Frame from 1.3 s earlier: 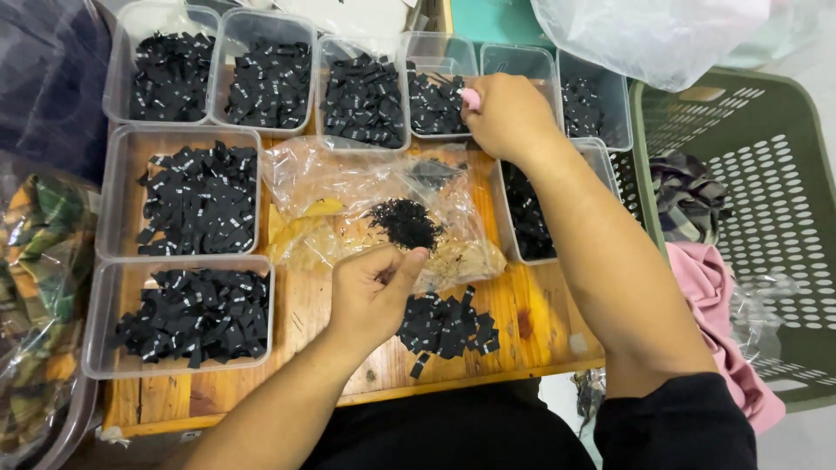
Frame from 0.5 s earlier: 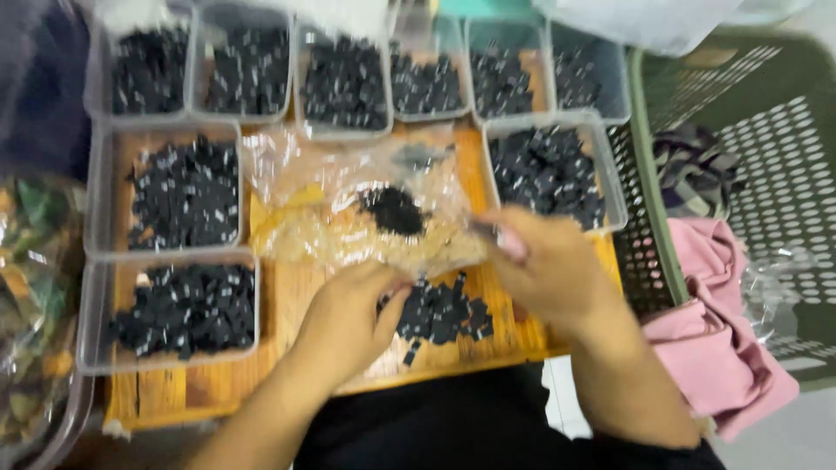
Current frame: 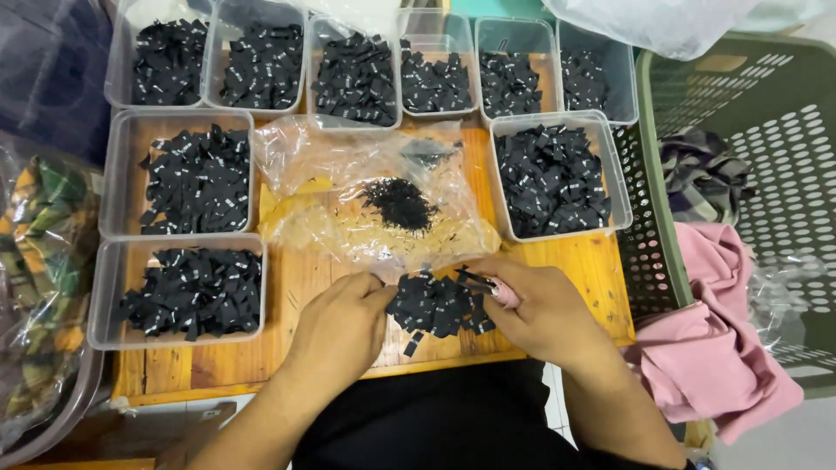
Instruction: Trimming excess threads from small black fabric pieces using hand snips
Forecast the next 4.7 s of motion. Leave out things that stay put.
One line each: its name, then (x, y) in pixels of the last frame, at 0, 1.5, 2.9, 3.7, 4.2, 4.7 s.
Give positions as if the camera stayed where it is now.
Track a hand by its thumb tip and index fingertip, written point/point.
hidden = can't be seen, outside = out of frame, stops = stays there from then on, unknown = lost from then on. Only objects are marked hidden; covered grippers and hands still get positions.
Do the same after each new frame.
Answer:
pink-handled thread snips: (498, 290) (452, 267) (444, 274) (440, 271) (456, 250) (458, 250)
small black fabric label: hidden (427, 254) (423, 258) (422, 258) (417, 244) (407, 239)
left hand: (381, 307)/(391, 302) (424, 263)/(429, 252) (422, 262)/(421, 260) (420, 262)/(421, 261) (411, 248)/(417, 241) (396, 236)/(409, 229)
right hand: (486, 289)/(462, 267) (457, 277)/(449, 270) (446, 280)/(451, 281) (444, 275)/(450, 281) (468, 250)/(459, 272) (473, 246)/(461, 277)

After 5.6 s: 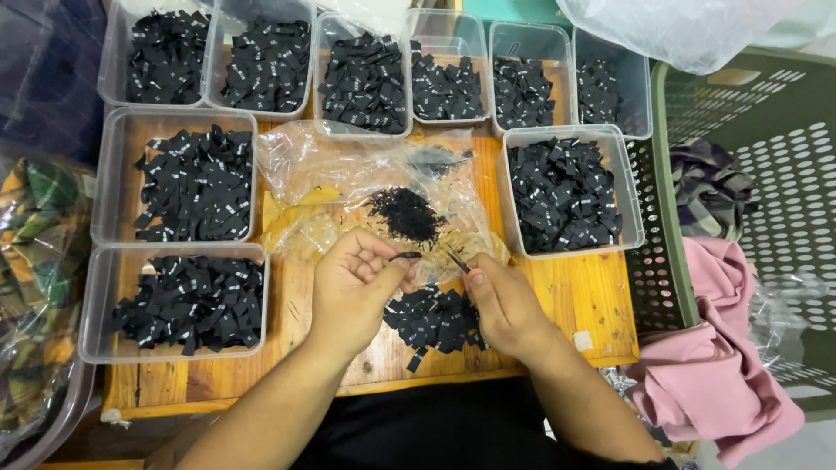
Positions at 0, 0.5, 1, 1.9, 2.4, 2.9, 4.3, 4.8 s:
pink-handled thread snips: (466, 269) (460, 272) (454, 278) (449, 280) (447, 280) (445, 276) (459, 252) (501, 117)
small black fabric label: (406, 256) (413, 252) (429, 267) (430, 271) (429, 271) (429, 269) (418, 266) (466, 134)
left hand: (402, 262)/(398, 253) (406, 259)/(411, 244) (416, 271)/(425, 263) (420, 272)/(427, 268) (418, 274)/(425, 268) (418, 272)/(425, 268) (409, 274)/(422, 245) (397, 259)/(407, 248)
right hand: (479, 268)/(466, 294) (471, 269)/(460, 293) (453, 283)/(453, 284) (455, 283)/(450, 289) (455, 283)/(449, 289) (449, 282)/(452, 289) (430, 266)/(428, 253) (476, 133)/(488, 125)

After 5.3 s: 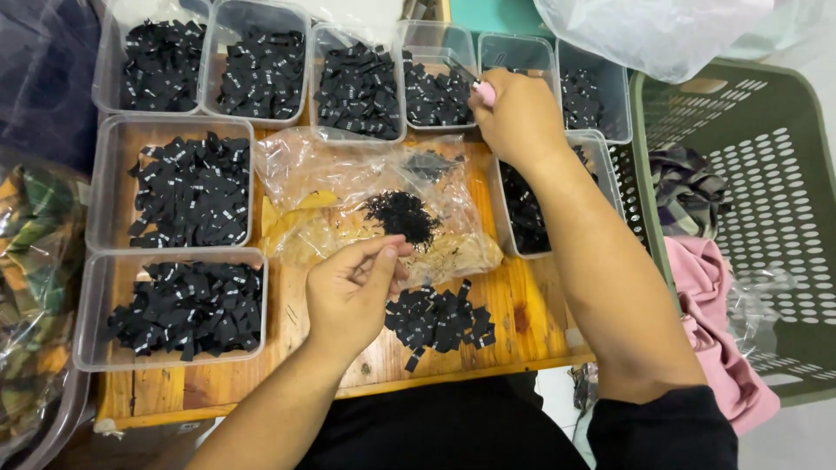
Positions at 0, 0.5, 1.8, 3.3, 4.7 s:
pink-handled thread snips: (479, 86) (482, 247) (463, 285) (478, 275) (449, 283)
left hand: (393, 252)/(403, 241) (344, 234)/(345, 212) (383, 246)/(387, 232) (431, 283)/(437, 272) (419, 271)/(427, 268)
right hand: (481, 99)/(487, 108) (448, 243)/(446, 233) (434, 305)/(435, 297) (452, 277)/(445, 271) (453, 285)/(450, 289)

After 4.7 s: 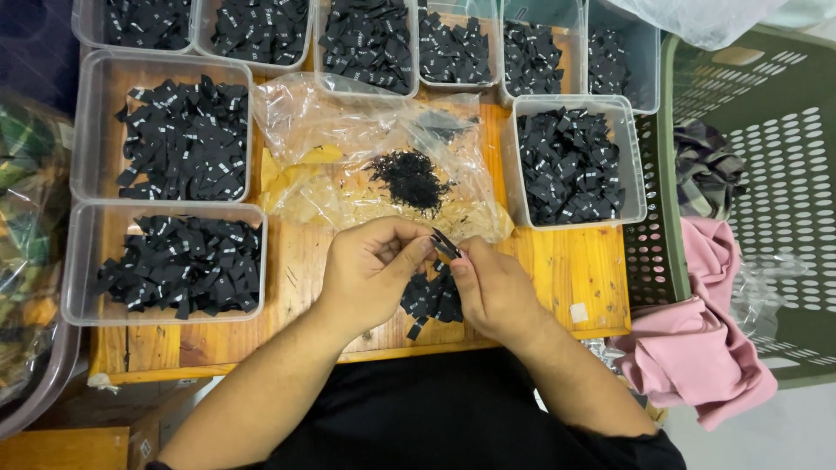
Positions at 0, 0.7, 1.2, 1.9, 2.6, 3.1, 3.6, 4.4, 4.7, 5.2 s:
pink-handled thread snips: (455, 255) (454, 255) (453, 255) (451, 253) (450, 253) (446, 243) (445, 237) (446, 239) (445, 239) (454, 232)
small black fabric label: (435, 242) (434, 242) (432, 242) (433, 242) (433, 243) (429, 231) stops
right hand: (460, 256)/(455, 261) (454, 264)/(457, 256) (448, 267)/(456, 256) (454, 261)/(452, 259) (452, 263)/(452, 260) (448, 251)/(451, 254) (447, 244)/(452, 250) (453, 243)/(448, 257) (454, 244)/(450, 254) (460, 236)/(453, 247)

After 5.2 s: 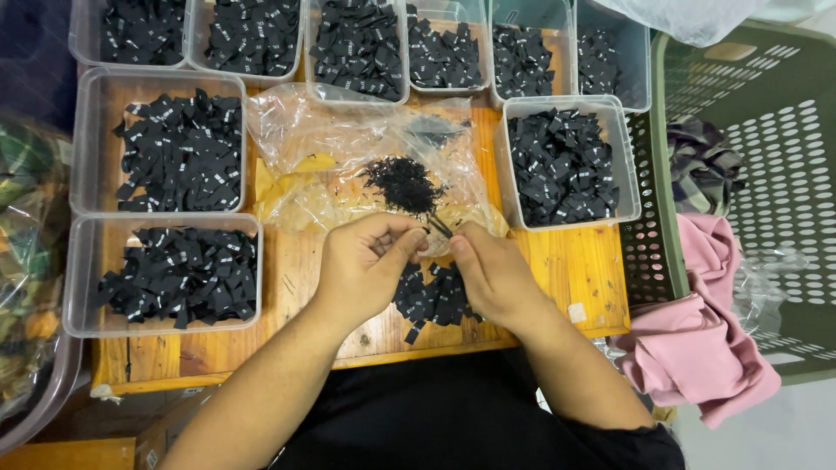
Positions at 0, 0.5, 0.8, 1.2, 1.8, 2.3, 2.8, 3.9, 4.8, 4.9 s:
pink-handled thread snips: (449, 235) (463, 236) (461, 237) (459, 239) (446, 241) (437, 242) (433, 242) (431, 241) (452, 229) (460, 227)
small black fabric label: (426, 228) (411, 213) (408, 214) (398, 220) (412, 220) (418, 228) (417, 231) (414, 229) (409, 223) (406, 223)
left hand: (418, 231)/(426, 224) (408, 220)/(414, 205) (406, 218)/(407, 207) (402, 221)/(407, 201) (407, 224)/(414, 209) (411, 232)/(415, 223) (410, 234)/(413, 228) (410, 231)/(412, 228) (394, 219)/(410, 218) (384, 219)/(408, 214)
right hand: (456, 238)/(449, 250) (474, 241)/(460, 264) (473, 243)/(459, 264) (467, 242)/(455, 263) (453, 246)/(444, 252) (440, 247)/(436, 248) (435, 246)/(431, 248) (435, 246)/(435, 253) (467, 231)/(446, 255) (460, 232)/(446, 243)

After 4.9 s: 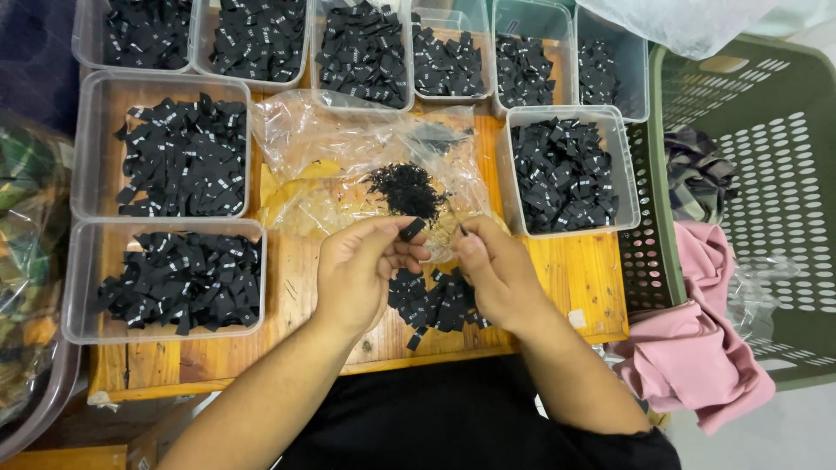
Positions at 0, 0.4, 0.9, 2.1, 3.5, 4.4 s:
pink-handled thread snips: (465, 234) (466, 225) (470, 222) (185, 160) (493, 297) (472, 282)
left hand: (390, 226)/(414, 220) (417, 242)/(424, 225) (421, 244)/(425, 224) (419, 244)/(419, 222) (380, 291)/(389, 285) (417, 296)/(424, 292)
right hand: (465, 239)/(451, 250) (438, 236)/(436, 226) (440, 229)/(439, 227) (217, 187)/(208, 171) (466, 296)/(455, 292) (442, 292)/(439, 284)

